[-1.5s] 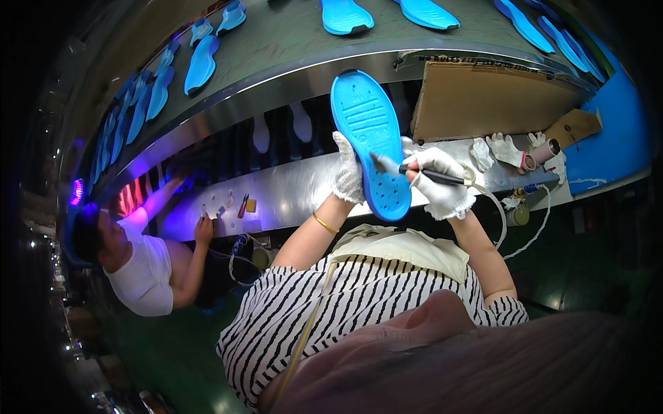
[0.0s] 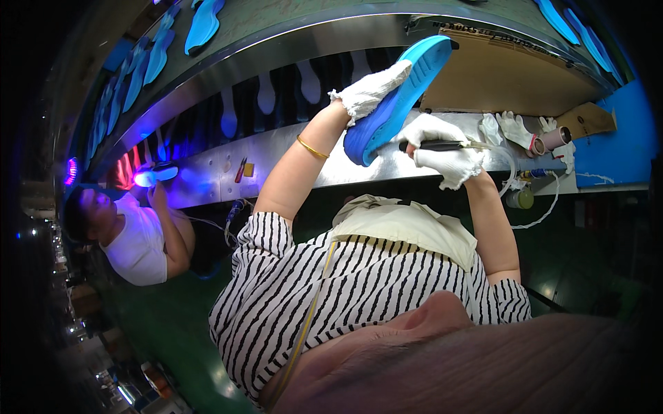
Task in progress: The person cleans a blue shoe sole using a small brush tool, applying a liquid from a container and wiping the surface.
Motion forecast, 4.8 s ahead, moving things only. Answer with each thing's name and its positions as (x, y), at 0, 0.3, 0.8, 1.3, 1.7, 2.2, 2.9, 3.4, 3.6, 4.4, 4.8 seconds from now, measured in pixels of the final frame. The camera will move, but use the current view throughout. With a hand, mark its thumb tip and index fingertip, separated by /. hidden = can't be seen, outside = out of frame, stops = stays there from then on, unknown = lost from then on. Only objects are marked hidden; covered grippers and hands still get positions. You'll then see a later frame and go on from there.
blue shoe sole: (398, 101) (395, 102) (343, 64) (399, 129) (404, 124) (380, 105) (409, 99) (400, 66) (403, 66) (419, 66) (438, 103)
black-handled brush with hose: (437, 146) (440, 142) (453, 117) (452, 102) (440, 116) (424, 151) (452, 128) (429, 154) (437, 142) (435, 145) (435, 148)
left hand: (408, 67)/(413, 80) (406, 65)/(412, 72) (299, 46)/(357, 42) (376, 102)/(411, 104) (366, 91)/(409, 92) (341, 83)/(393, 81) (356, 90)/(420, 90) (351, 73)/(410, 64) unknown
right hand: (416, 159)/(413, 150) (422, 153)/(422, 145) (444, 124)/(446, 112) (438, 103)/(445, 93) (425, 121)/(430, 108) (412, 153)/(411, 140) (441, 129)/(444, 124) (420, 154)/(422, 145) (423, 149)/(426, 141) (429, 155)/(432, 146) (424, 161)/(420, 151)

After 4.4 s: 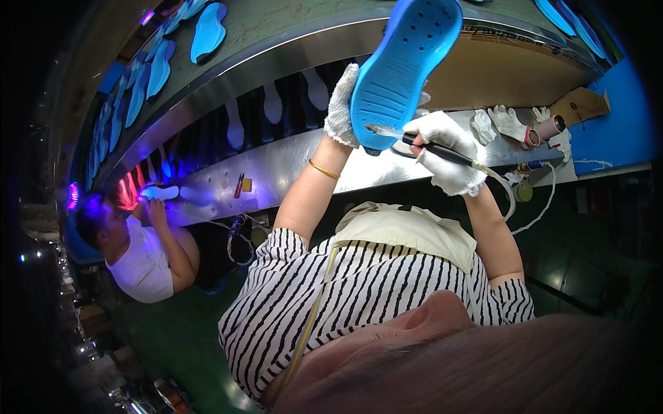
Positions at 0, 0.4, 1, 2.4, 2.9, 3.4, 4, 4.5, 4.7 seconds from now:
blue shoe sole: (402, 68) (425, 104) (429, 107) (403, 117) (397, 105) (400, 99) (341, 6) outside outside
black-handled brush with hose: (423, 144) (424, 147) (445, 139) (450, 125) (455, 159) (471, 109) (471, 124) (476, 136) (473, 132)
left hand: (349, 63)/(406, 66) (392, 74)/(412, 90) (387, 79)/(415, 98) (367, 101)/(405, 108) (362, 96)/(395, 97) (358, 100)/(398, 96) (285, 7)/outside (295, 18)/(292, 0) (224, 41)/(212, 29)
right hand: (418, 154)/(419, 145) (415, 160)/(409, 151) (433, 148)/(433, 140) (445, 123)/(446, 115) (448, 164)/(448, 159) (460, 113)/(463, 106) (459, 128)/(468, 120) (463, 134)/(470, 125) (462, 129)/(469, 118)

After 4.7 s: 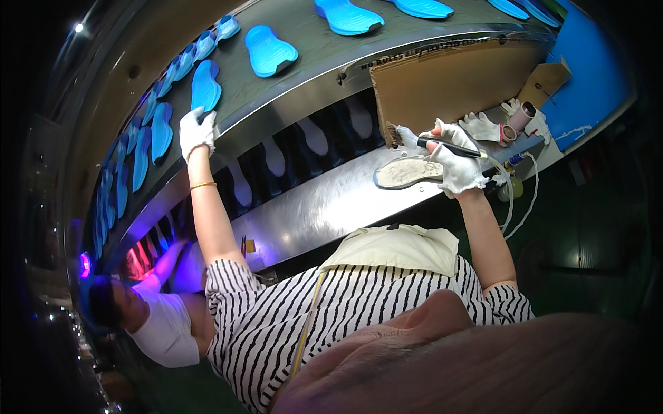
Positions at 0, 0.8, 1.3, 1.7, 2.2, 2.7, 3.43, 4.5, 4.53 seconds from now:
blue shoe sole: (205, 87) (284, 216) (339, 191) (349, 188) (336, 188) (334, 181) (283, 151) (346, 159) (345, 159)
black-handled brush with hose: (439, 143) (414, 145) (364, 144) (359, 162) (363, 188) (379, 193) (375, 178) (384, 183) (383, 185)
left hand: (213, 110)/(201, 100) (216, 150)/(244, 152) (284, 177)/(329, 149) (299, 173)/(338, 149) (284, 169)/(334, 147) (299, 180)/(346, 163) (250, 179)/(305, 123) (342, 129)/(353, 136) (342, 129)/(353, 136)
right hand: (429, 144)/(432, 132) (411, 145)/(411, 133) (357, 151)/(356, 135) (351, 167)/(348, 154) (357, 192)/(354, 183) (372, 199)/(372, 191) (369, 187)/(369, 178) (376, 196)/(372, 189) (378, 195)/(373, 188)

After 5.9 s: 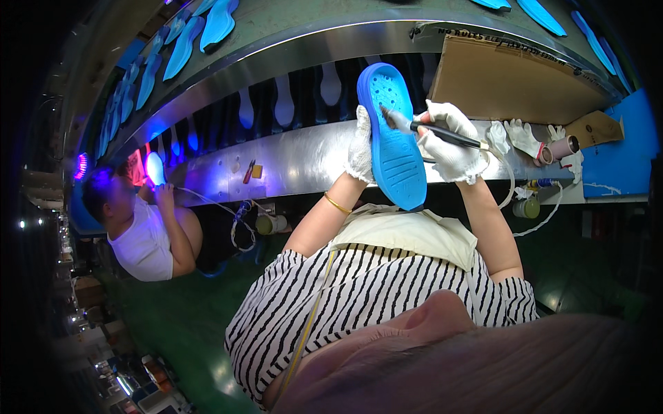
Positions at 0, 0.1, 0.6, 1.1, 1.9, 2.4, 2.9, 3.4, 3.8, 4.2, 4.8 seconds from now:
blue shoe sole: (392, 137) (393, 132) (370, 113) (387, 93) (381, 70) (376, 66) (420, 85) (432, 113) (431, 111) (415, 95) (418, 108)
black-handled brush with hose: (433, 129) (427, 129) (414, 161) (425, 145) (426, 156) (437, 166) (420, 155) (443, 145) (470, 139) (431, 165) (449, 136)
left hand: (357, 107)/(397, 107) (355, 100)/(398, 100) (330, 88)/(385, 86) (339, 95)/(404, 86) (330, 77)/(396, 65) (325, 63)/(392, 53) (382, 64)/(415, 81) (418, 83)/(429, 105) (406, 79)/(427, 102) (376, 81)/(429, 90) (376, 93)/(425, 104)
right hand: (420, 133)/(421, 121) (415, 135)/(417, 122) (403, 167)/(402, 154) (415, 149)/(417, 140) (418, 160)/(418, 151) (424, 169)/(426, 160) (414, 165)/(411, 155) (434, 158)/(429, 148) (456, 151)/(454, 141) (419, 167)/(420, 159) (441, 139)/(442, 127)

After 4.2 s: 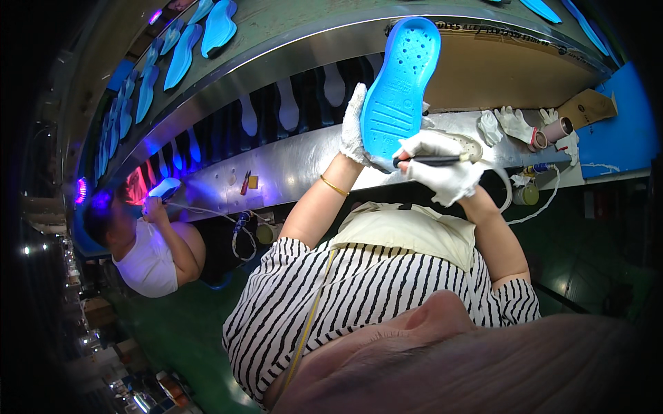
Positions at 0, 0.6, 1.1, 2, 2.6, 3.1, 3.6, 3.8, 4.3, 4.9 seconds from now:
blue shoe sole: (399, 93) (403, 105) (399, 117) (364, 65) outside stops
black-handled brush with hose: (420, 161) (435, 131) (449, 121) (458, 164) (478, 151) (472, 142) (483, 145) (484, 146) (491, 151) (481, 147)
left hand: (358, 83)/(412, 86) (359, 95)/(410, 101) (369, 105)/(403, 110) (320, 68)/(370, 58) outside (279, 3)/(276, 8) (276, 8)/(273, 23) (270, 16)/(266, 28) (272, 17)/(264, 30) (268, 17)/(262, 31)
right hand: (407, 164)/(407, 156) (427, 134)/(427, 123) (442, 121)/(443, 112) (444, 164)/(444, 160) (467, 154)/(473, 146) (461, 145)/(466, 137) (472, 146)/(477, 138) (475, 148)/(479, 141) (480, 153)/(484, 146) (473, 149)/(477, 142)

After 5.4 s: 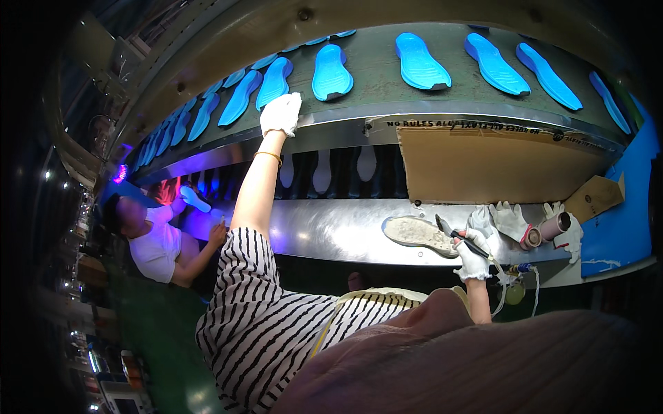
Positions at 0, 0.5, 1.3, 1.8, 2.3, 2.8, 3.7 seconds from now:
blue shoe sole: (273, 83) (273, 83) (279, 82) (251, 127) (316, 229) (345, 230) (335, 235)
black-handled brush with hose: (464, 239) (456, 237) (442, 242) (441, 242) (417, 233) (362, 199) (363, 245)
left hand: (297, 96)/(293, 104) (303, 95)/(295, 97) (288, 104)/(284, 99) (174, 119)/(194, 121) (280, 185)/(332, 184) (311, 195)/(351, 186) (302, 201)/(351, 208)
right hand: (454, 240)/(458, 234) (446, 239)/(450, 233) (431, 242)/(434, 233) (428, 237)/(433, 229) (406, 231)/(412, 220) (352, 201)/(355, 186) (352, 249)/(355, 241)

